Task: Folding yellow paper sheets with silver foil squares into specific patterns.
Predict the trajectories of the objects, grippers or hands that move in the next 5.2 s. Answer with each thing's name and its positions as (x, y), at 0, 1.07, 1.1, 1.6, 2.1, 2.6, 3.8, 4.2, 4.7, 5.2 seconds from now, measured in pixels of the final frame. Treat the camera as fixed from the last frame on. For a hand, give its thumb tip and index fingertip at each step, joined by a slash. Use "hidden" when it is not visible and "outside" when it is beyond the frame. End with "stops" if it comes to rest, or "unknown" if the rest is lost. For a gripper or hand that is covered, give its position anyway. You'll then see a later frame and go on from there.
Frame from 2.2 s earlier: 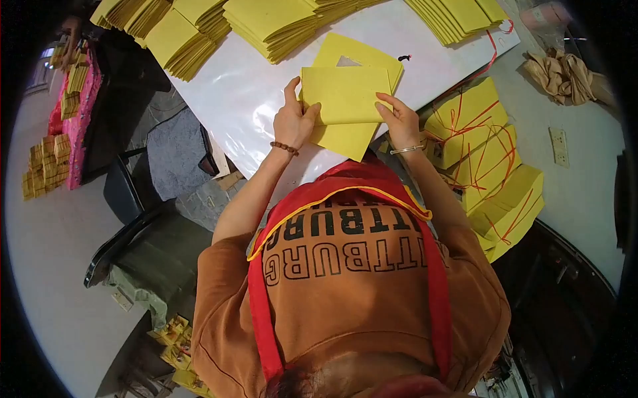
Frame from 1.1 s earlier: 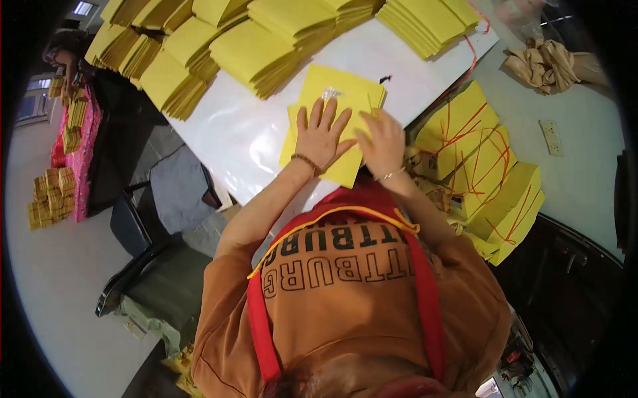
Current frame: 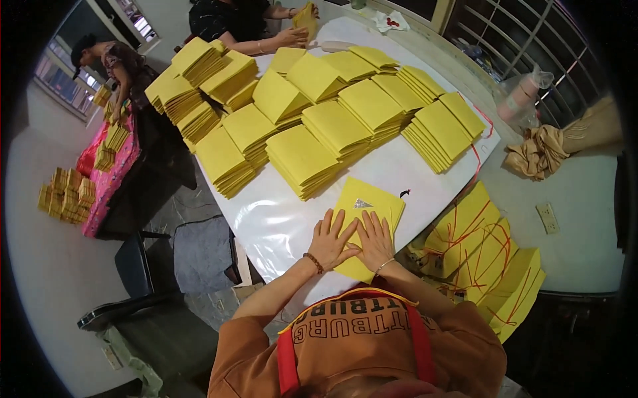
folded yellow paper bundle: (354, 239) (365, 224) (367, 224) (428, 180) (438, 125) (430, 133) (447, 132) stops
left hand: (357, 251)/(355, 221) (356, 243)/(356, 229) (356, 242)/(357, 228) (381, 216)/(396, 197) (360, 237)/(369, 224) (357, 239)/(361, 228) (339, 230)/(322, 211) (342, 233)/(326, 212) (340, 227)/(326, 210) (348, 228)/(334, 210)
right hand: (350, 244)/(359, 219) (390, 220)/(398, 199) (396, 219)/(405, 198) (452, 193)/(452, 179) (448, 138)/(453, 132) (443, 146)/(444, 139) (393, 225)/(392, 219) (381, 224)/(385, 210) (385, 222)/(384, 215) (387, 222)/(388, 215)

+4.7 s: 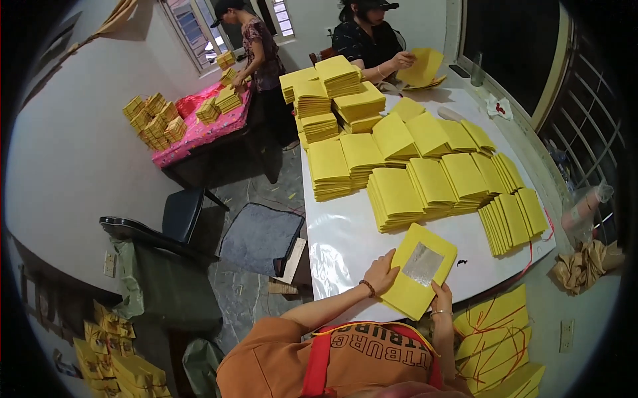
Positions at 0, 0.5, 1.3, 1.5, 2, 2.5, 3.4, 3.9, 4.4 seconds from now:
left hand: (396, 267)/(391, 248) (403, 271)/(398, 251) (427, 281)/(430, 275) (425, 281)/(429, 275) (424, 282)/(429, 277) (425, 280)/(428, 273) (407, 253)/(402, 235) (434, 276)/(434, 269) (438, 278)/(426, 260)

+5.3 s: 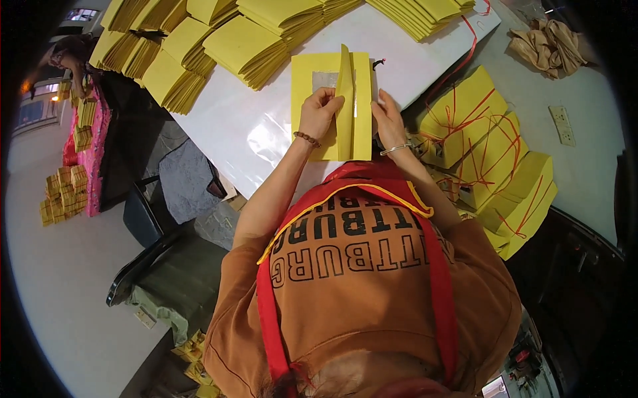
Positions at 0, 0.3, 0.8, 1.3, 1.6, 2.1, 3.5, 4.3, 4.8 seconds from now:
left hand: (340, 98)/(341, 94) (338, 99)/(339, 95) (337, 98)/(332, 85) (338, 98)/(339, 89) (339, 94)/(340, 89) (356, 98)/(345, 88) (351, 96)/(343, 87) (341, 94)/(342, 97) (341, 96)/(341, 87)
right hand: (374, 102)/(379, 91) (368, 96)/(362, 87) (367, 108)/(369, 91) (355, 104)/(355, 88) (350, 101)/(345, 91) (358, 101)/(350, 89) stops

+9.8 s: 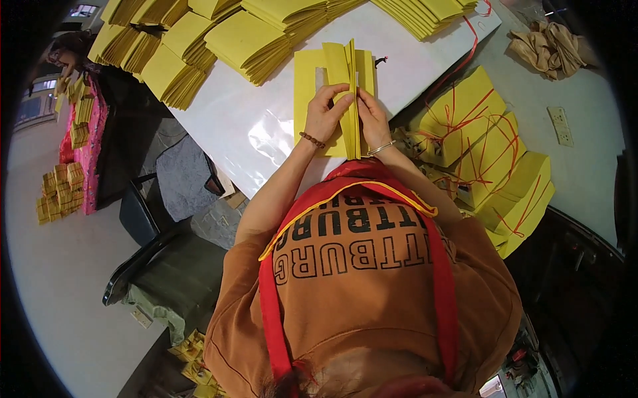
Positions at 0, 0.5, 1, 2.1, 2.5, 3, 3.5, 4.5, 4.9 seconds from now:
left hand: (350, 98)/(347, 90) (348, 97)/(348, 86) (356, 98)/(347, 84) (353, 98)/(349, 86) (355, 101)/(348, 86) (340, 104)/(339, 100) (355, 96)/(349, 88) (331, 84)/(326, 68) (294, 106)/(258, 79)
right hand: (358, 99)/(353, 88) (359, 98)/(353, 90) (359, 99)/(356, 87) (359, 99)/(355, 88) (359, 100)/(356, 88) (359, 98)/(353, 89) (357, 100)/(353, 88) (358, 98)/(355, 89) (378, 99)/(365, 84)

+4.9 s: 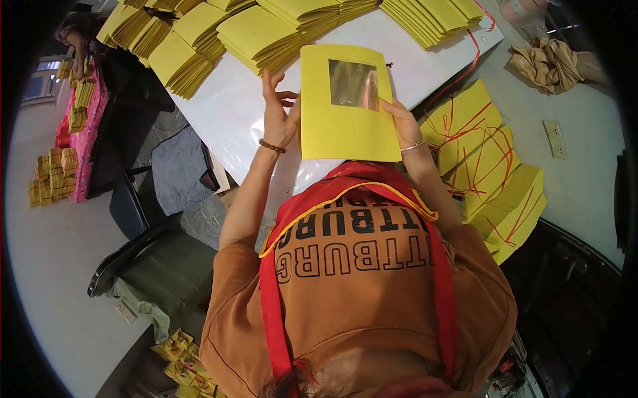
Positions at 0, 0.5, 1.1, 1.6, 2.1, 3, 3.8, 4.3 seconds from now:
yellow paper bundle with silver foil: (348, 102) (348, 124) (345, 124) (343, 105) (341, 100) (339, 100) (340, 100) (334, 103)
left hand: (301, 102)/(269, 72) (321, 133)/(327, 117) (319, 142)/(326, 125) (318, 124)/(314, 113) (311, 105)/(303, 106) (359, 113)/(354, 85) (336, 107)/(331, 80) (335, 120)/(329, 91)
right hand: (384, 101)/(372, 86) (387, 114)/(380, 100) (375, 134)/(371, 125) (370, 117)/(367, 112) (368, 107)/(379, 96) (367, 106)/(381, 94) (335, 119)/(340, 89) (335, 119)/(335, 90)

